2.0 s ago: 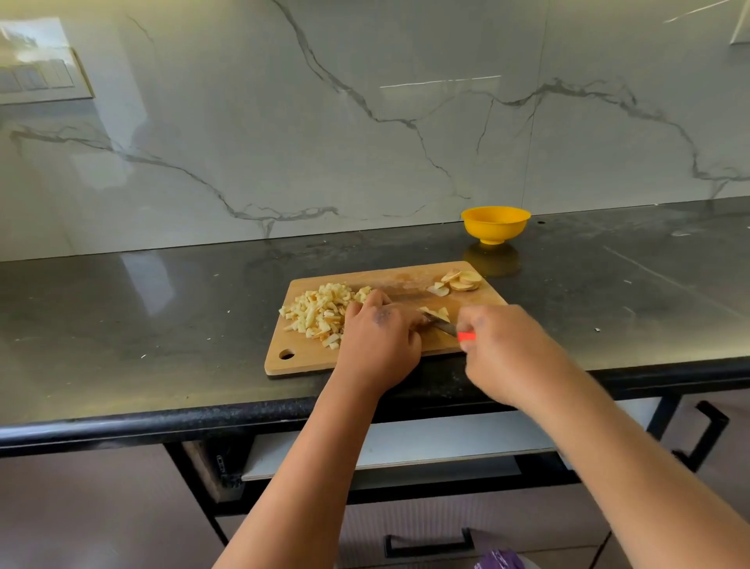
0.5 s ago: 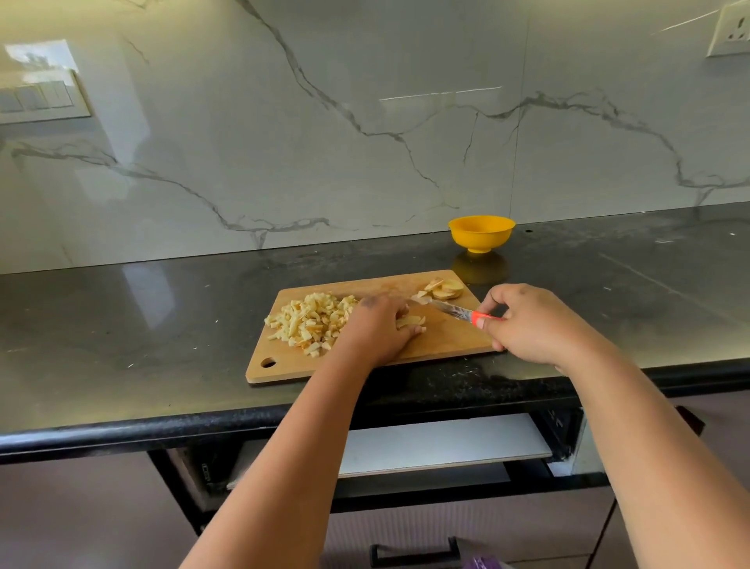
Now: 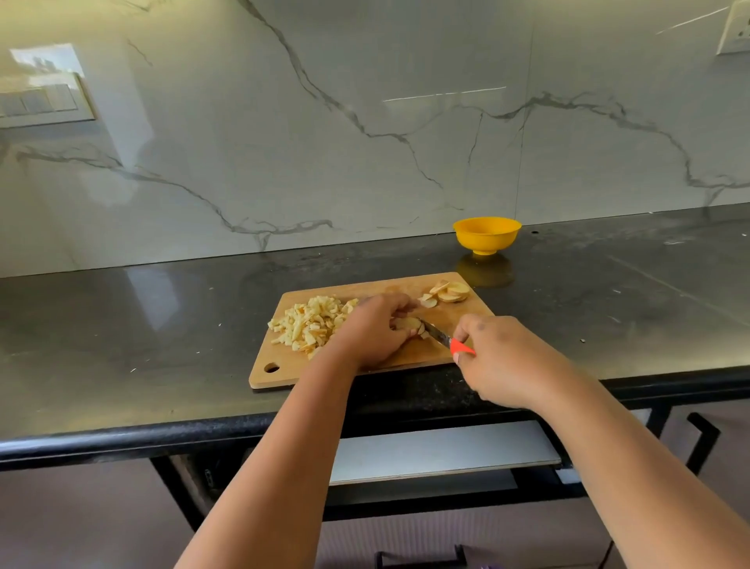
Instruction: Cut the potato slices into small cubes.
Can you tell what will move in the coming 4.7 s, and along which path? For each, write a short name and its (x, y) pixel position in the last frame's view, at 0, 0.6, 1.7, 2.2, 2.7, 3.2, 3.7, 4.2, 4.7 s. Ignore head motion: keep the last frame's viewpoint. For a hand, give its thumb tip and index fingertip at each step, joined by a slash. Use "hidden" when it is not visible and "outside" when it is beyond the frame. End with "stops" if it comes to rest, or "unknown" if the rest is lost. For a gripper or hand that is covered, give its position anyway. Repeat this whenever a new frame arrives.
small knife with orange-red handle: (445, 339) (461, 325) (459, 324) (460, 326) (457, 335) (437, 335) (460, 321) (421, 333) (450, 323)
left hand: (413, 327)/(419, 301) (435, 328)/(415, 329) (380, 327)/(376, 325) (424, 322)/(412, 312) (416, 327)/(414, 309) (416, 326)/(416, 329) (419, 325)/(411, 313) (388, 336)/(403, 343) (395, 329)/(402, 314)
right hand: (454, 349)/(450, 341) (475, 331)/(464, 299) (475, 327)/(463, 296) (477, 328)/(465, 296) (474, 337)/(459, 312) (454, 353)/(440, 337) (472, 328)/(476, 323) (437, 343)/(436, 353) (461, 324)/(466, 328)

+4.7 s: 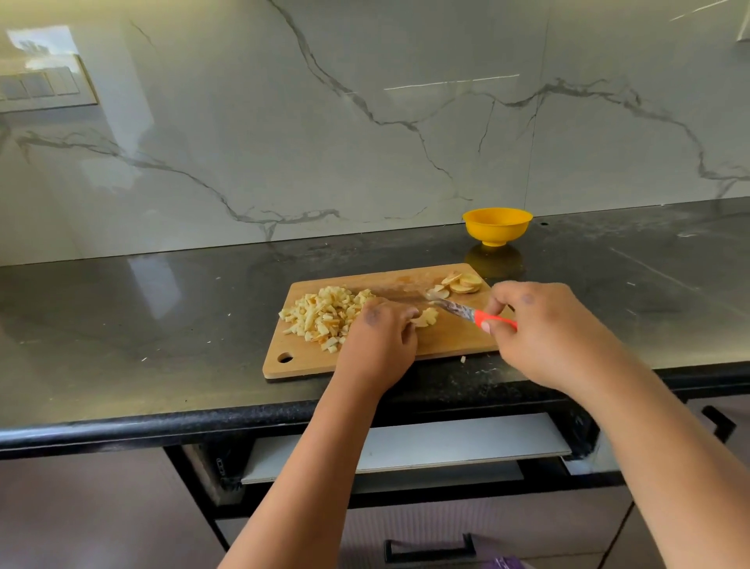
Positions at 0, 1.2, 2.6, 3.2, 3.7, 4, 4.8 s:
small knife with orange-red handle: (469, 313) (427, 323) (462, 288) (467, 283) (478, 278) (471, 281) (478, 330)
pale potato slice: hidden hidden hidden hidden (445, 283) (427, 291) (430, 315)
left hand: (409, 320)/(416, 304) (418, 310)/(406, 327) (428, 302)/(418, 295) (405, 295)/(395, 277) (445, 286)/(443, 280) (424, 285)/(429, 286) (405, 317)/(427, 316)
right hand: (480, 315)/(486, 319) (446, 342)/(441, 340) (476, 293)/(471, 296) (477, 287)/(473, 292) (488, 286)/(480, 286) (481, 287)/(475, 293) (495, 332)/(501, 335)

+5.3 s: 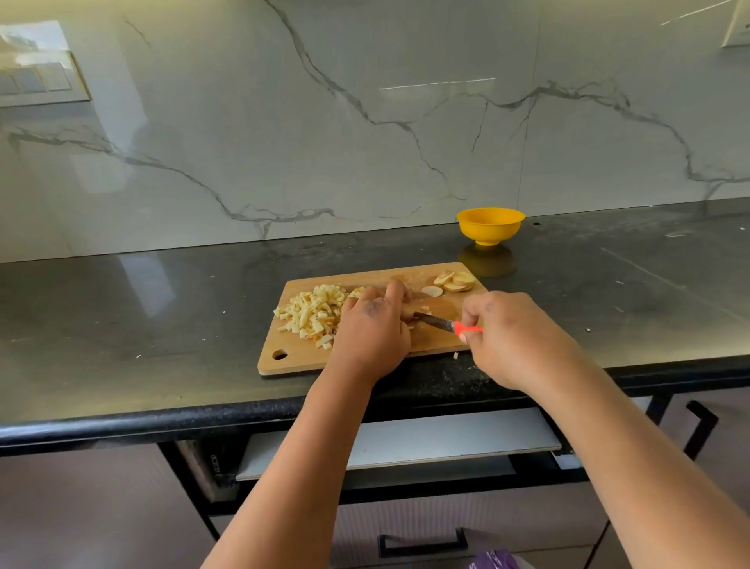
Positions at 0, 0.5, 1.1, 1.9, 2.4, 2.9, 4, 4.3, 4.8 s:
small knife with orange-red handle: (449, 325) (479, 315) (509, 325) (491, 305) (496, 297) (488, 300) (473, 311) (477, 307) (498, 288)
left hand: (395, 316)/(404, 298) (418, 317)/(431, 309) (414, 312)/(421, 310) (389, 292)/(401, 276) (398, 288)/(391, 286) (434, 304)/(433, 300) (408, 309)/(407, 313) (387, 295)/(393, 293) (413, 277)/(401, 282)
right hand: (464, 340)/(464, 331) (487, 312)/(495, 314) (536, 315)/(538, 327) (512, 301)/(510, 312) (515, 294)/(511, 304) (506, 297)/(505, 308) (492, 305)/(492, 316) (496, 304)/(495, 315) (514, 287)/(511, 293)

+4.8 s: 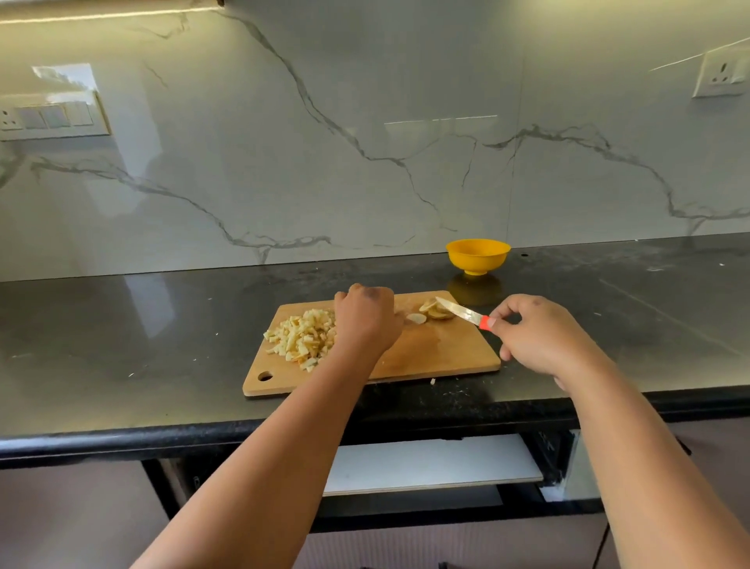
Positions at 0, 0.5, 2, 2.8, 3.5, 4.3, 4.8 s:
small knife with orange-red handle: (472, 317) (472, 315) (430, 352) (456, 365) (469, 324) (454, 338) (445, 342)
round pale potato slice: (416, 318) (418, 318) hidden (400, 347) (400, 347) (400, 348) hidden
left hand: (397, 305)/(386, 309) (421, 314)/(403, 322) (370, 342)/(389, 347) (370, 344)/(387, 351) (400, 346)/(414, 338) (370, 330)/(377, 315) (407, 344)/(406, 341)
right hand: (487, 316)/(484, 322) (485, 313)/(484, 317) (443, 354)/(443, 356) (467, 362)/(471, 365) (485, 326)/(489, 330) (463, 338)/(462, 326) (455, 343)/(452, 325)

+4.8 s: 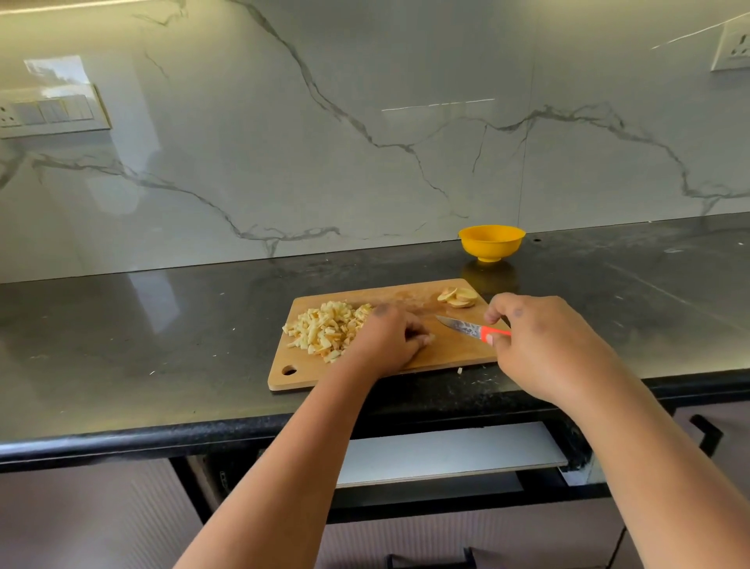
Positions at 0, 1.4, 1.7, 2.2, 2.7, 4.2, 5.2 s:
small knife with orange-red handle: (475, 331) (461, 304) (462, 304) (467, 297) (467, 298) (500, 285) (495, 286)
round pale potato slice: hidden (436, 338) (435, 339) (419, 342) (403, 344) hidden hidden
small stack of potato slices: hidden hidden hidden hidden hidden (445, 297) (430, 328)
left hand: (430, 334)/(429, 330) (439, 328)/(438, 325) (407, 319)/(411, 317) (438, 328)/(451, 326) (393, 332)/(404, 328) (436, 300)/(442, 290) (422, 308)/(428, 308)
right hand: (486, 332)/(480, 314) (470, 311)/(470, 307) (471, 312)/(472, 305) (480, 307)/(480, 303) (479, 308)/(482, 297) (511, 292)/(509, 286) (506, 292)/(503, 286)

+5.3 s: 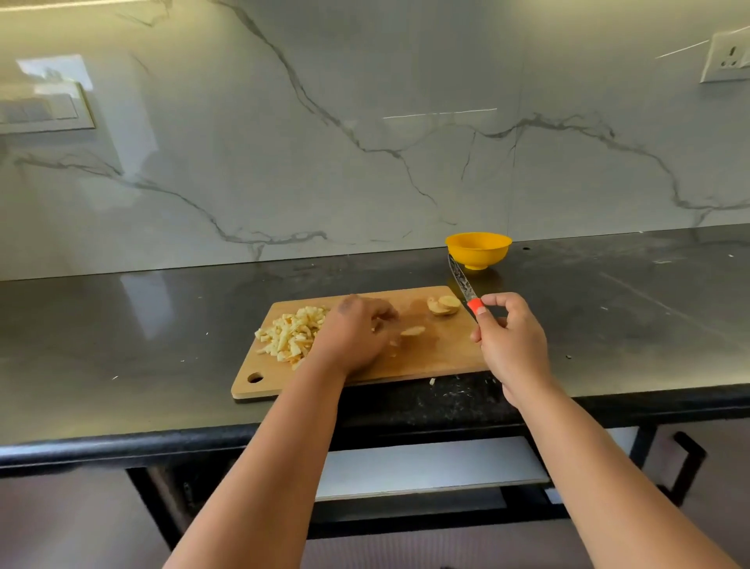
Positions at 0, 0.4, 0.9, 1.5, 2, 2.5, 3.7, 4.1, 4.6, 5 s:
small knife with orange-red handle: (469, 293) (453, 305) (439, 332) (423, 342) (442, 336) (417, 348) (481, 326) (447, 343) (439, 349) (442, 347)
left hand: (393, 325)/(397, 315) (418, 329)/(405, 322) (417, 332)/(399, 326) (382, 328)/(399, 328) (376, 326)/(393, 326) (378, 333)/(394, 337) (407, 340)/(419, 328) (404, 333)/(393, 337) (409, 333)/(398, 324) (392, 316)/(393, 318)
right hand: (478, 301)/(479, 296) (469, 312)/(465, 306) (455, 339)/(450, 335) (449, 355)/(440, 354) (456, 337)/(455, 341) (442, 363)/(431, 355) (491, 325)/(492, 324) (456, 343)/(457, 342) (446, 357)/(448, 351) (454, 352)/(453, 350)

